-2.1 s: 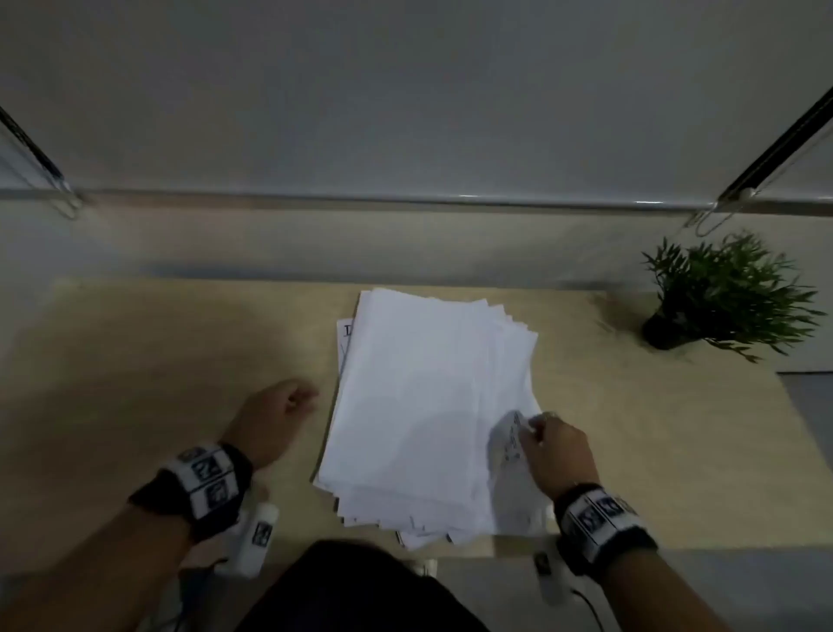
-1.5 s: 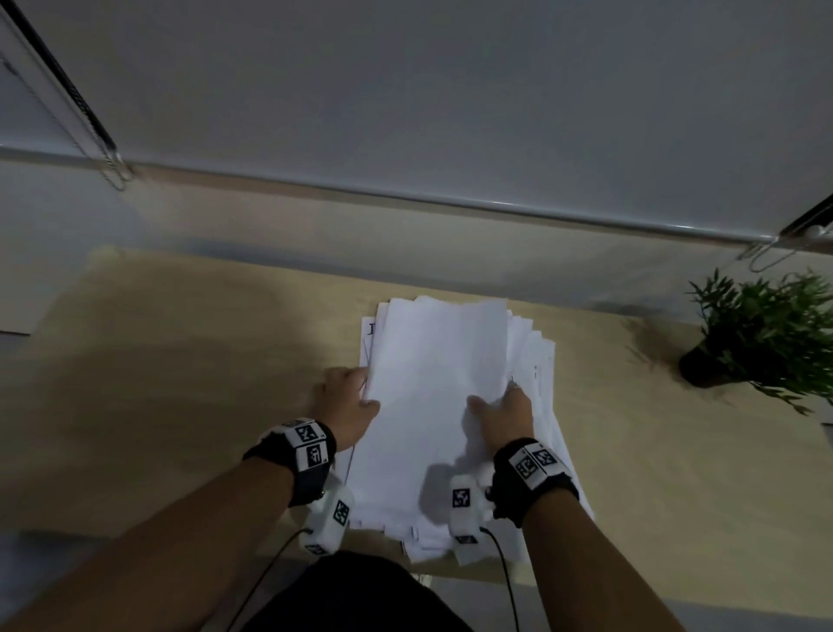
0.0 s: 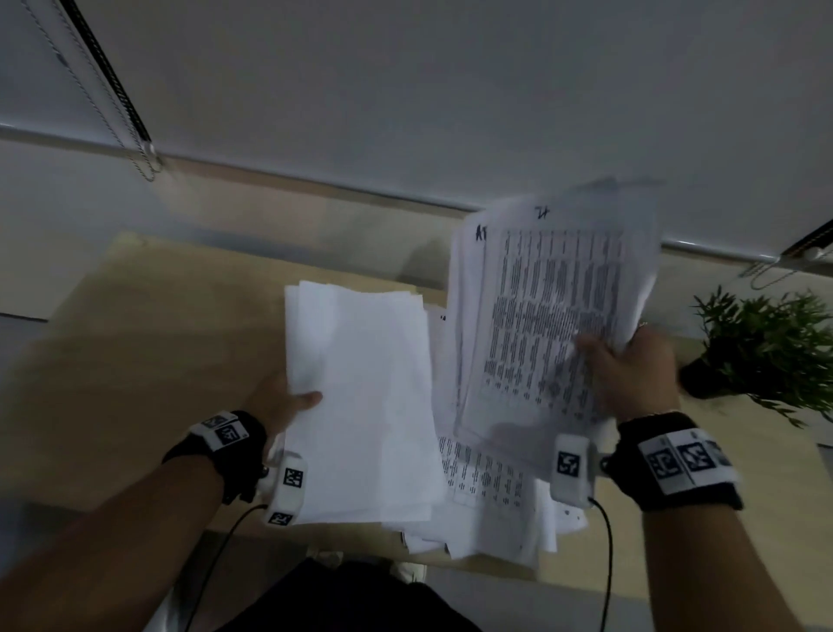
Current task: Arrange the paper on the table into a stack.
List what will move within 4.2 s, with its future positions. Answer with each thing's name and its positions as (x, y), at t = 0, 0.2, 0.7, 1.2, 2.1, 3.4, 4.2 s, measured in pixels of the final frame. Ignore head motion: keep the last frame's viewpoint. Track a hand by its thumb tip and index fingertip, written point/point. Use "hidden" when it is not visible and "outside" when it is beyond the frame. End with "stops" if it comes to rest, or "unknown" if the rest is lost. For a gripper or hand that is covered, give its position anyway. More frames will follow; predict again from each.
stack of white printed paper: (364, 404) (376, 409) (406, 409) (332, 369) (299, 366) (395, 404) (393, 327)
left hand: (329, 394)/(314, 380) (341, 394)/(331, 378) (339, 365)/(341, 380) (298, 367)/(288, 354) (259, 374)/(252, 353) (350, 389)/(327, 371) (346, 323)/(338, 297)
right hand: (581, 335)/(595, 342) (621, 284)/(633, 277) (473, 392)/(484, 374) (483, 426)/(547, 427) (485, 422)/(516, 408) (443, 398)/(457, 385) (441, 313)/(461, 298)

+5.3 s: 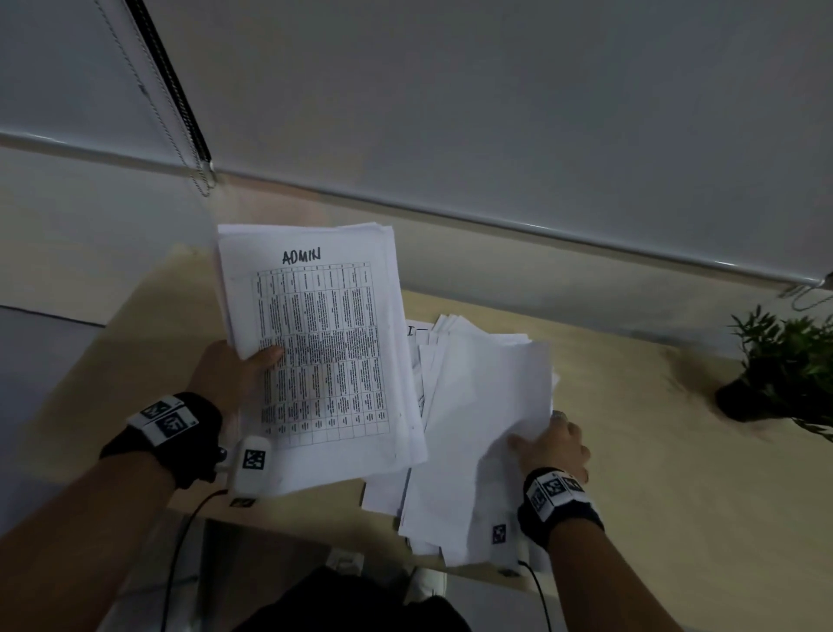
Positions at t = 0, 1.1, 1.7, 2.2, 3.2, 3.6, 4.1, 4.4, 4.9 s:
stack of white printed paper: (321, 354) (432, 411) (368, 392) (351, 385) (397, 410) (410, 309) (425, 334) (423, 327) (427, 327)
left hand: (284, 345)/(280, 343) (355, 389)/(342, 390) (317, 375)/(311, 354) (297, 374)/(290, 354) (359, 387)/(345, 378) (350, 311)/(346, 288) (378, 322)/(340, 289) (370, 285)/(334, 259) (378, 313)/(357, 282)
right hand: (515, 439)/(545, 426) (505, 400)/(513, 396) (451, 429)/(530, 429) (536, 410)/(543, 417) (440, 409)/(451, 396) (464, 318)/(480, 305) (459, 325)/(476, 310) (482, 292)/(506, 276) (522, 272)/(530, 264)

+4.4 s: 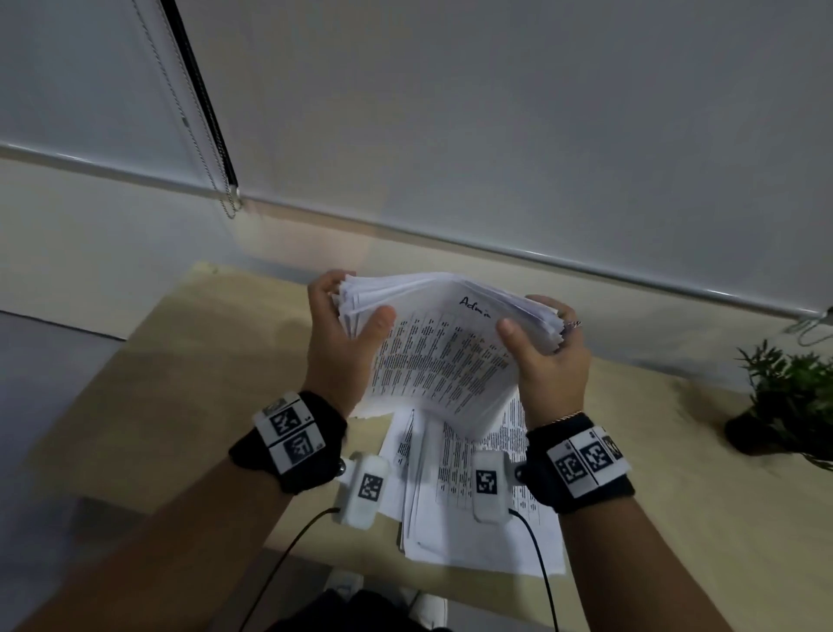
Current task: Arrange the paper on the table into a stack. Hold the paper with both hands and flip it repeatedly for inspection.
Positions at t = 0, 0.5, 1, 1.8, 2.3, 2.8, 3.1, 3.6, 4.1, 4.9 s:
stack of white printed paper: (442, 352) (444, 352) (376, 361) (365, 453) (387, 435) (389, 430) (418, 442) (436, 436) (446, 398) (464, 361)
left hand: (393, 310)/(359, 285) (396, 336)/(376, 306) (332, 333)/(329, 337) (340, 419)/(321, 421) (350, 381)/(344, 401) (341, 403)/(335, 396) (371, 402)/(364, 405) (407, 402)/(383, 403) (401, 381)/(403, 362) (414, 282)/(405, 247)
right hand: (500, 320)/(522, 306) (539, 302)/(545, 294) (478, 449)/(548, 436) (583, 375)/(596, 386) (489, 433)/(544, 441) (556, 362)/(570, 377) (517, 390)/(531, 392) (474, 429)/(509, 414) (489, 401)/(539, 377) (550, 318)/(572, 304)

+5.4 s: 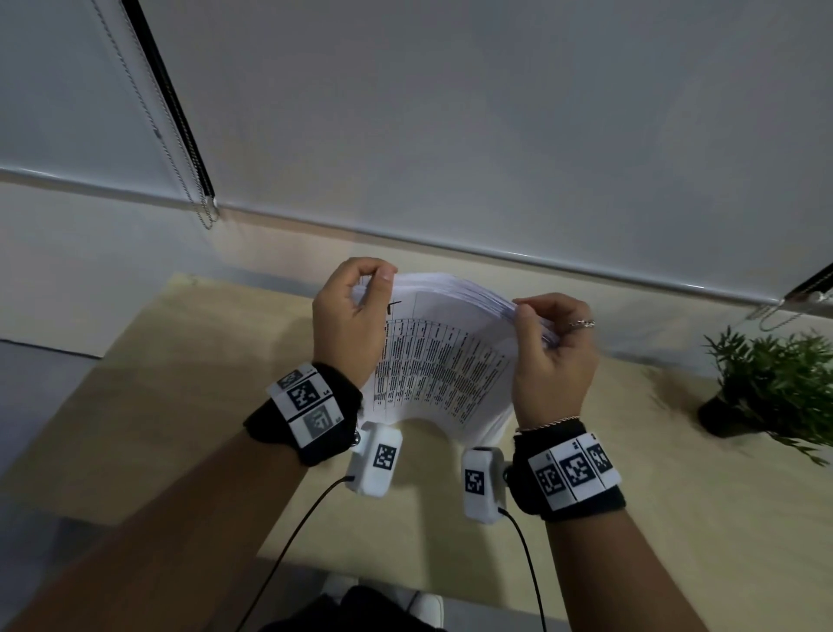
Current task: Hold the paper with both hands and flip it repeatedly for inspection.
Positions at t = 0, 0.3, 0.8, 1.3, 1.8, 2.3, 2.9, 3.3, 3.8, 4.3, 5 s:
stack of white printed paper: (440, 354) (439, 356) (439, 353) (441, 364) (446, 356) (445, 352) (448, 356) (445, 357) (445, 364) (431, 343) (439, 319)
left hand: (380, 270)/(390, 271) (384, 265)/(396, 276) (392, 263)/(391, 257) (397, 302)/(378, 277) (387, 271)/(398, 270) (393, 263)/(402, 266) (412, 287)/(404, 276) (418, 297)/(407, 268) (420, 305)/(410, 298) (420, 288)/(417, 270) (342, 347)/(330, 339)
right hand: (527, 311)/(534, 305) (532, 306)/(531, 302) (515, 309)/(555, 284) (509, 329)/(539, 310) (542, 309)/(542, 302) (539, 299)/(552, 292) (512, 318)/(530, 311) (508, 317)/(545, 294) (520, 327)/(534, 320) (470, 279)/(471, 263) (514, 320)/(520, 305)

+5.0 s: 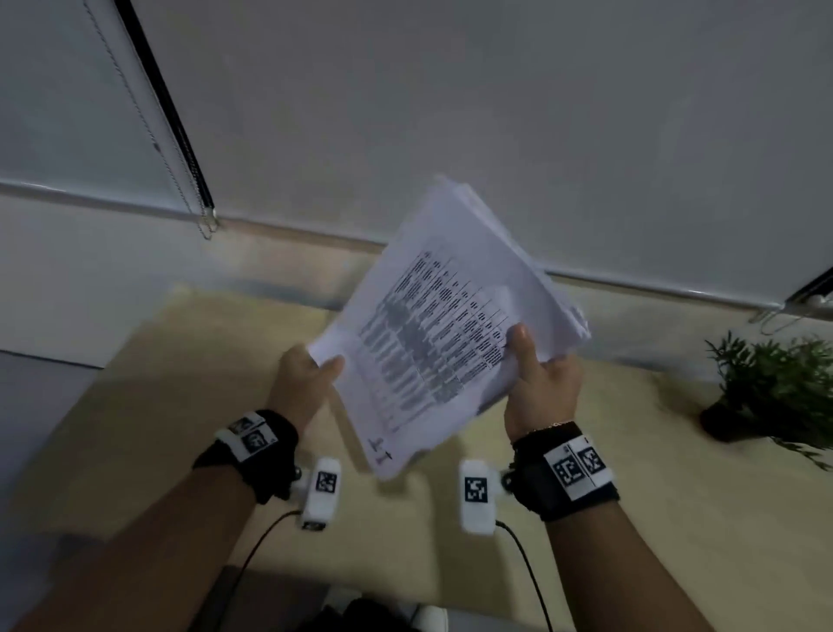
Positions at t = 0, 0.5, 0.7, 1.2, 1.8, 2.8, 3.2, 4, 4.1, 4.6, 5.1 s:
stack of white printed paper: (440, 328) (444, 345) (438, 373) (437, 366) (441, 376) (447, 375) (443, 370) (452, 363) (452, 363) (460, 365) (465, 374)
left hand: (343, 357)/(331, 348) (386, 304)/(374, 283) (380, 332)/(368, 306) (355, 298)/(355, 269) (375, 274)/(374, 258) (391, 327)/(379, 309) (379, 323)/(361, 293) (368, 295)/(368, 274) (363, 295)/(373, 275) (418, 321)/(410, 294) (393, 285)/(392, 262)
right hand: (514, 329)/(520, 314) (521, 336)/(528, 315) (497, 361)/(509, 342) (520, 338)/(520, 330) (529, 336)/(537, 326) (500, 356)/(516, 342) (490, 378)/(514, 357) (495, 377)/(517, 347) (494, 377)/(518, 349) (513, 360)/(526, 335) (568, 329)/(566, 323)

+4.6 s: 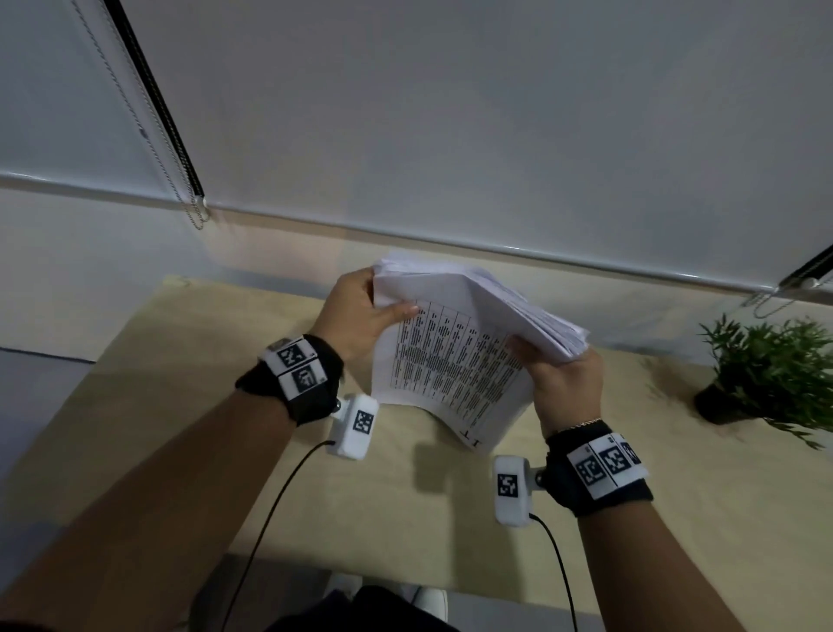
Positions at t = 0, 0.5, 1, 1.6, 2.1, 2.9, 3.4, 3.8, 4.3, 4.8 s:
left hand: (416, 308)/(408, 282) (390, 272)/(389, 249) (424, 303)/(393, 273) (375, 315)/(362, 280) (376, 309)/(368, 282) (413, 313)/(371, 252) (399, 289)/(407, 266) (418, 286)/(396, 245) (441, 342)/(436, 317) (416, 323)/(365, 260)
right hand: (512, 347)/(525, 321) (566, 314)/(565, 308) (506, 340)/(544, 318) (496, 366)/(527, 340) (496, 364)/(529, 338) (498, 354)/(516, 333) (546, 328)/(551, 325) (529, 335)/(556, 321) (503, 361)/(520, 340) (504, 351)/(516, 358)

